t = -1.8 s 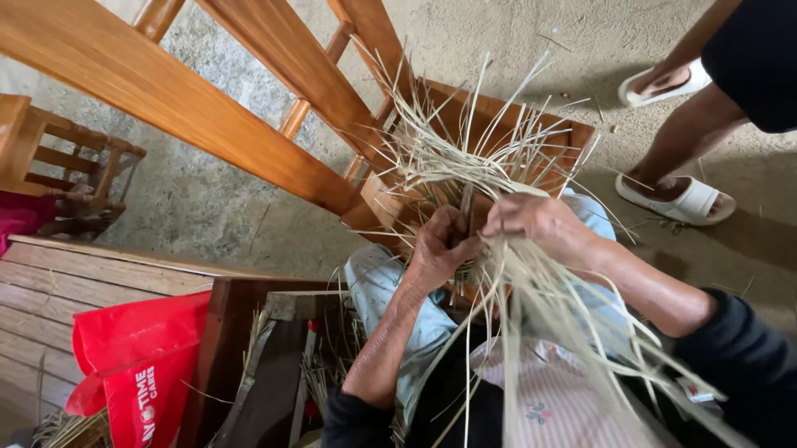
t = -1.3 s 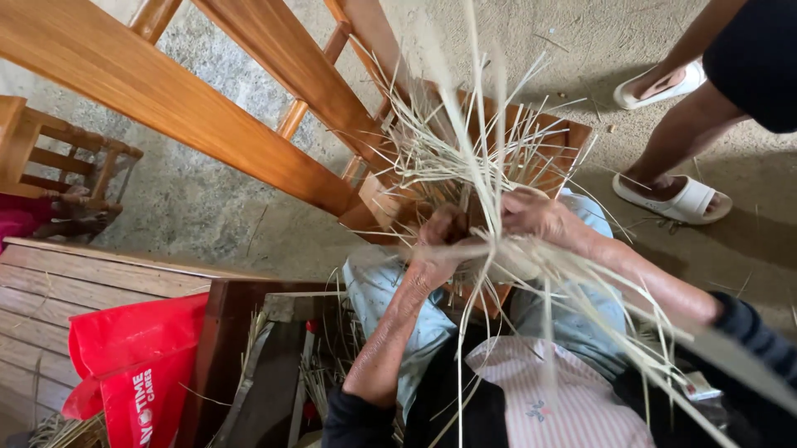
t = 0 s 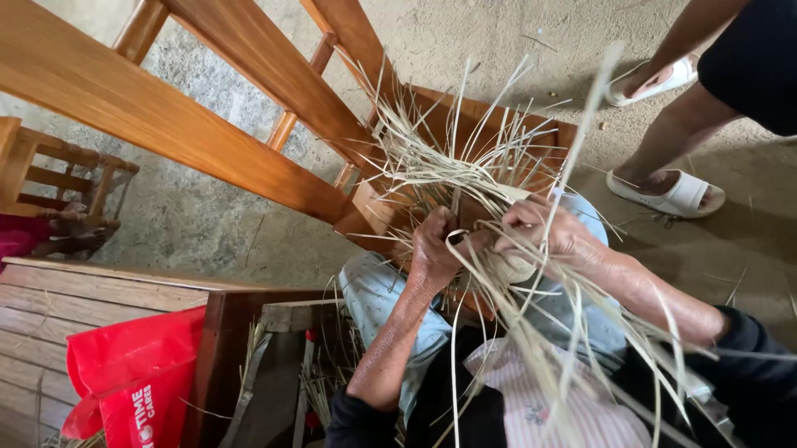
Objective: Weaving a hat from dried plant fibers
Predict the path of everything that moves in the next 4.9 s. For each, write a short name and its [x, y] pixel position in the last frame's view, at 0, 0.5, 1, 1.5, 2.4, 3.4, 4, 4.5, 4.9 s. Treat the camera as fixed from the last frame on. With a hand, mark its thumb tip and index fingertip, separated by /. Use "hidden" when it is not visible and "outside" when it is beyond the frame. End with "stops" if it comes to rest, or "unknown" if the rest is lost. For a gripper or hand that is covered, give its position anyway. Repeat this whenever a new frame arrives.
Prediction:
left hand: [495, 230]/[464, 230] [493, 232]/[462, 230] [501, 244]/[461, 196] [504, 237]/[462, 195] [505, 245]/[499, 214] [497, 241]/[492, 213] [494, 236]/[494, 200] [507, 228]/[504, 207] [500, 230]/[495, 208]
right hand: [508, 254]/[501, 243] [506, 237]/[497, 205] [523, 218]/[502, 211] [528, 242]/[527, 218] [518, 239]/[512, 222] [511, 231]/[511, 229] [509, 225]/[504, 217] [508, 221]/[506, 218] [520, 228]/[516, 217]

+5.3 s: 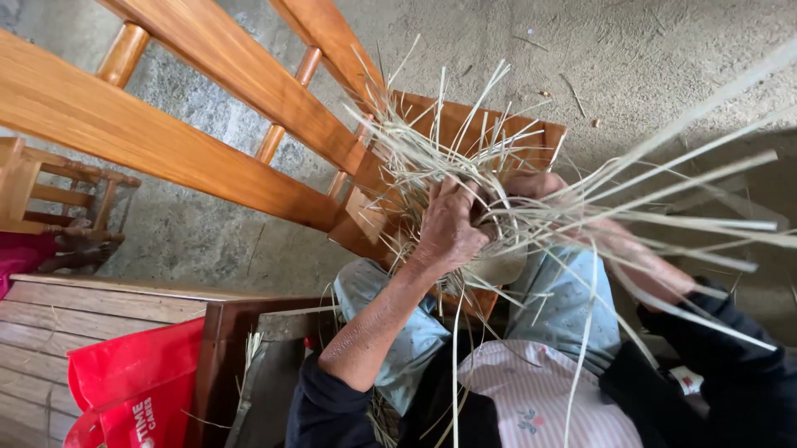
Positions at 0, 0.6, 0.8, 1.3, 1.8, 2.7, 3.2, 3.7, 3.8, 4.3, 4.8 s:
partly woven straw hat: [476, 227] [495, 216] [492, 215] [489, 208] [471, 226] [492, 225] [512, 221] [508, 225] [508, 226] [497, 220] [498, 221]
left hand: [494, 230]/[485, 204] [495, 227]/[496, 195] [496, 214]/[492, 204] [496, 182]/[491, 187] [444, 174]/[440, 136] [448, 164]/[442, 158] [490, 251]/[469, 245] [479, 270]/[468, 279] [476, 272]/[466, 280] [557, 309]/[534, 276] [546, 299]/[540, 268]
right hand: [523, 230]/[497, 215] [531, 181]/[528, 177] [517, 186]/[507, 181] [529, 237]/[510, 205] [467, 254]/[469, 230] [607, 281]/[595, 264] [619, 229]/[620, 211] [556, 239]/[534, 213] [552, 230]/[528, 211] [518, 230]/[521, 232] [525, 233]/[528, 232]

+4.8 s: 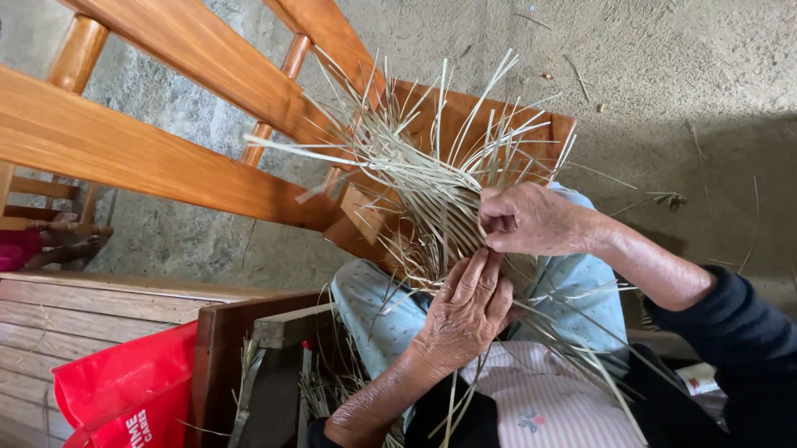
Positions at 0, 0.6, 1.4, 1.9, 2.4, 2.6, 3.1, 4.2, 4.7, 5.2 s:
partly woven straw hat: [466, 227] [468, 225] [468, 226] [468, 228] [466, 225] [458, 229] [471, 228] [473, 227] [486, 225] [485, 230]
left hand: [513, 307]/[506, 276] [528, 310]/[496, 276] [545, 321]/[511, 264] [517, 287]/[503, 274] [526, 286]/[536, 273] [490, 227]/[484, 229] [460, 255]/[446, 256] [445, 253]/[439, 257] [452, 258]/[444, 260] [453, 262]/[446, 262]
right hand: [493, 239]/[497, 237] [503, 212]/[497, 213] [514, 229]/[503, 226] [504, 228]/[504, 226] [527, 219]/[514, 190] [507, 240]/[508, 200] [507, 249]/[499, 223] [529, 196]/[521, 192] [560, 206]/[526, 205] [563, 233]/[535, 237]

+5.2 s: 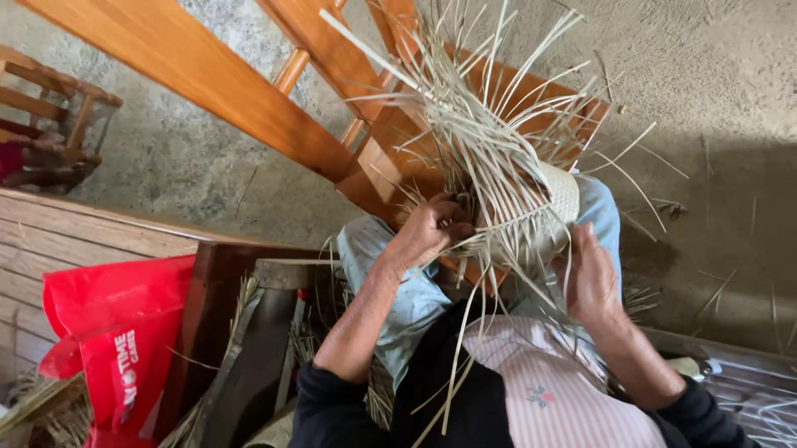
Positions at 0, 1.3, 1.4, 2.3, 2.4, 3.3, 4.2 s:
partly woven straw hat: [511, 205] [517, 194] [514, 190] [519, 197] [517, 195] [524, 194] [517, 198]
left hand: [473, 231]/[464, 230] [490, 225]/[483, 223] [489, 228]/[479, 224] [500, 224]/[490, 226] [493, 226]/[484, 225] [495, 227]/[488, 223] [496, 231]/[485, 214]
right hand: [590, 220]/[557, 222] [499, 246]/[511, 212] [511, 224]/[508, 208] [491, 180]/[494, 173] [514, 175]/[516, 161] [515, 229]/[509, 224] [487, 230]/[503, 214]

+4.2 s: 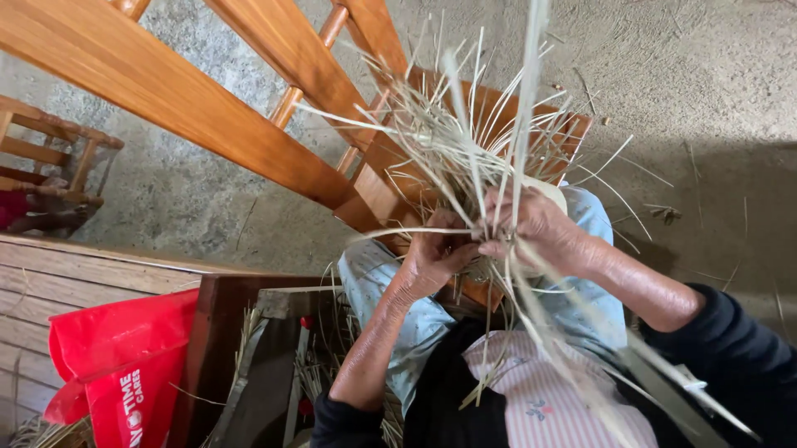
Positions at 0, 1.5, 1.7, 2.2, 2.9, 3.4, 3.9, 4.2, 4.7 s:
left hand: [480, 251]/[467, 235] [493, 247]/[473, 229] [482, 249]/[468, 232] [487, 242]/[469, 233] [493, 233]/[473, 233] [503, 239]/[473, 235] [505, 250]/[472, 201] [503, 252]/[483, 182] [505, 251]/[500, 190]
right hand: [471, 252]/[484, 235] [487, 207]/[492, 205] [463, 206]/[485, 195] [493, 248]/[520, 240] [515, 258]/[507, 246] [520, 247]/[516, 244] [527, 221]/[521, 209] [518, 237]/[521, 204] [505, 230]/[509, 210]

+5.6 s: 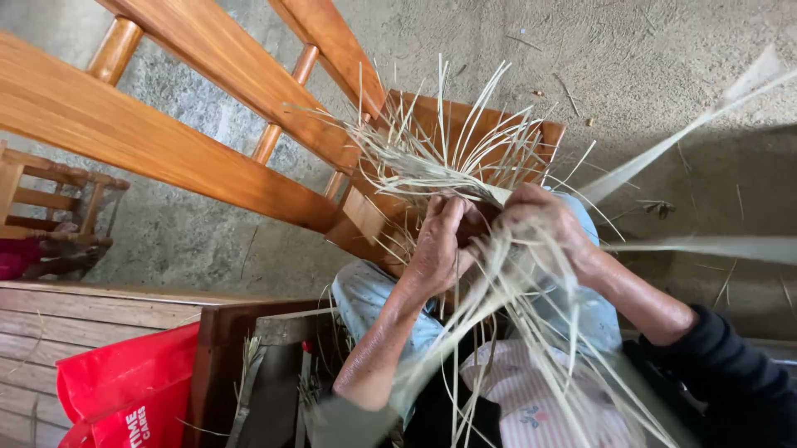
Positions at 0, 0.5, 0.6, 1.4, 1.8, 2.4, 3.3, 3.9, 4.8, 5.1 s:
partly woven straw hat: [473, 224] [477, 224] [477, 223] [475, 222] [472, 223] [475, 221] [480, 226] [475, 227] [474, 237] [469, 243]
left hand: [483, 237]/[476, 210] [497, 237]/[482, 209] [498, 238]/[484, 214] [491, 233]/[482, 217] [486, 234]/[481, 215] [498, 234]/[486, 220] [496, 233]/[491, 221] [494, 240]/[492, 219] [433, 185]/[398, 150] [407, 184]/[393, 179]
right hand: [507, 223]/[503, 213] [502, 229]/[504, 220] [504, 236]/[499, 225] [502, 244]/[494, 225] [503, 243]/[497, 229] [514, 243]/[511, 230] [502, 227]/[499, 220] [512, 225]/[504, 219] [489, 325]/[482, 296] [577, 287]/[577, 258]

